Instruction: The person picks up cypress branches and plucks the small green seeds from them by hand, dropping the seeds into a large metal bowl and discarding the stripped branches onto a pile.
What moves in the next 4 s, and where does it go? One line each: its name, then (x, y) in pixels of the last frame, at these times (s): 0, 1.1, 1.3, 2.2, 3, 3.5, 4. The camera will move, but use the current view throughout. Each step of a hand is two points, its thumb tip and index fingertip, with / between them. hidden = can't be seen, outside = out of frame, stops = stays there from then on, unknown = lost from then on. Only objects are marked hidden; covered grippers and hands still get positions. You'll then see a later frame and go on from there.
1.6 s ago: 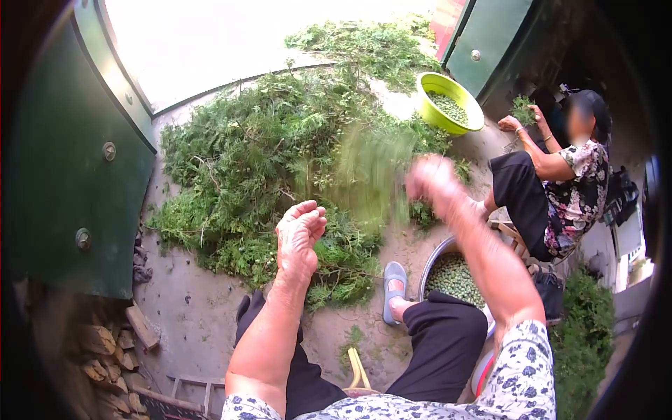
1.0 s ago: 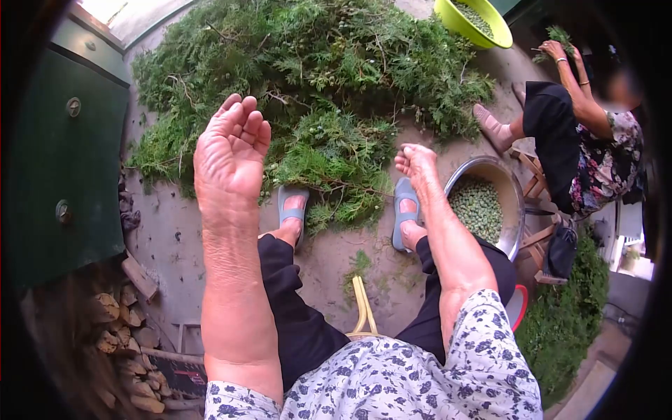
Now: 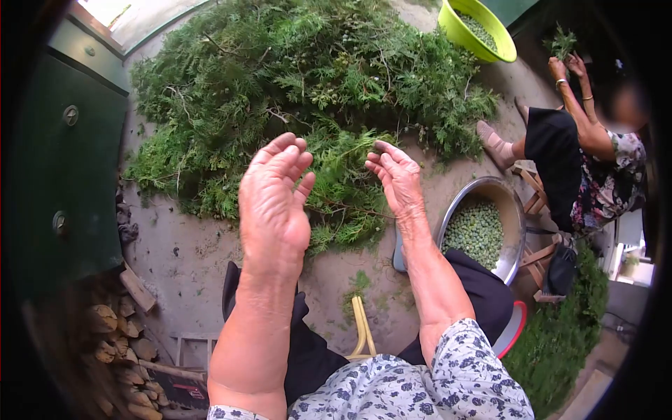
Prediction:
green cypress branch: (334, 163) (427, 121) (481, 145) (458, 147) (468, 146) (459, 141) (473, 148)
left hand: (292, 144)/(288, 137) (362, 147)/(352, 111) (395, 157)/(388, 129) (407, 156)/(396, 126) (427, 165)/(420, 152) (419, 159)/(410, 147) (417, 163)/(411, 140)
right hand: (384, 153)/(378, 142) (428, 161)/(421, 150) (418, 159)/(425, 129) (460, 150)/(459, 127) (436, 154)/(430, 149) (478, 133)/(467, 123) (435, 155)/(432, 137)

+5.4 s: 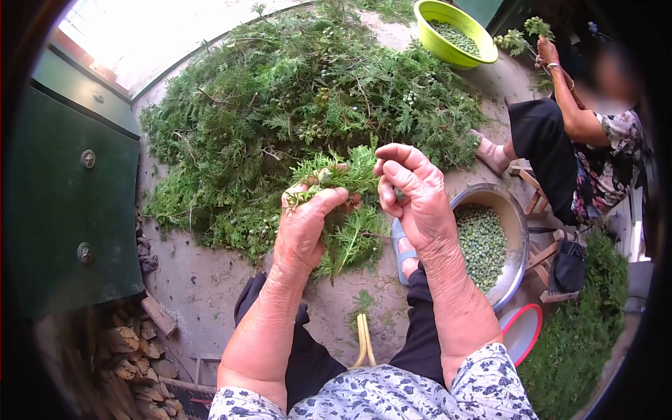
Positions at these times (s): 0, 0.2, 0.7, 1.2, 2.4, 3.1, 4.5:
green cypress branch: (341, 187) (344, 187) (343, 190) (344, 192) (349, 189) (346, 194) (355, 187)
left hand: (339, 185)/(342, 171) (345, 192)/(346, 172) (350, 192)/(348, 169) (349, 196)/(345, 160) (341, 182)/(337, 176) (366, 195)/(359, 184) (359, 185)/(330, 149)
right hand: (393, 161)/(383, 154) (381, 166)/(373, 162) (363, 185)/(357, 178) (358, 191)/(354, 187) (391, 167)/(384, 155) (363, 191)/(361, 178) (391, 174)/(387, 161)

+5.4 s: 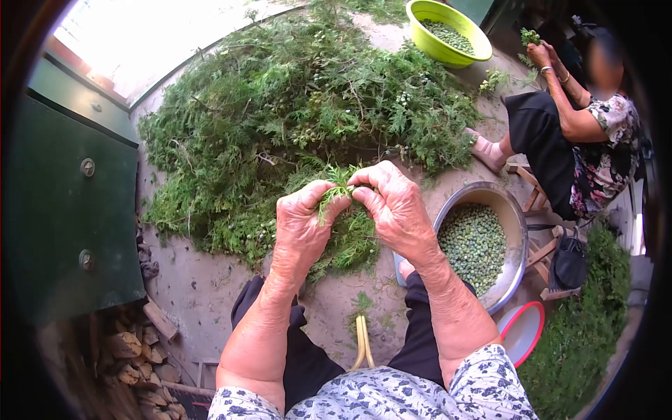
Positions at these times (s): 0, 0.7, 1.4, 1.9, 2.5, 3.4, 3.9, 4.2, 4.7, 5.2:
green cypress branch: (340, 195) (322, 190) (293, 189) (282, 183) (290, 182) (313, 199) hidden hidden hidden hidden
forked green cypress branch: hidden (339, 251) (339, 251) (339, 251) (339, 251) (339, 251) (339, 251) (339, 251) (317, 240) (309, 191)
left hand: (347, 200)/(341, 191) (278, 168)/(298, 163) (244, 176)/(259, 167) (234, 174)/(252, 165) (246, 172)/(260, 156) (181, 188)/(188, 186) (176, 189)/(181, 185) (186, 185)/(194, 181) (199, 178)/(207, 176) (253, 177)/(259, 173)
right hand: (358, 193)/(356, 182) (479, 187)/(478, 177) (524, 247)/(523, 237) (523, 246)/(524, 239) (421, 246)/(421, 224) (357, 209)/(353, 199) (369, 200)/(365, 197) (374, 246)/(380, 233) (358, 259)/(367, 259) (355, 222)/(361, 232)

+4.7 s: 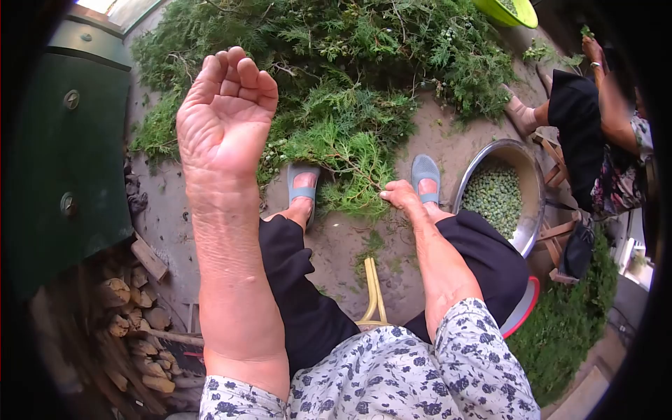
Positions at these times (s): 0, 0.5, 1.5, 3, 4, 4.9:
forked green cypress branch: (341, 166) (391, 85) (454, 124) (524, 168) (502, 137) (501, 124)
left hand: (207, 60)/(219, 58) (297, 59)/(304, 57) (397, 121)/(414, 98) (456, 116)/(448, 108) (439, 83)/(433, 81) (455, 95)/(442, 97)
right hand: (380, 195)/(389, 196) (416, 147)/(422, 162) (472, 86)/(469, 51) (467, 106)/(451, 103) (441, 126)/(445, 92) (455, 109)/(454, 86)

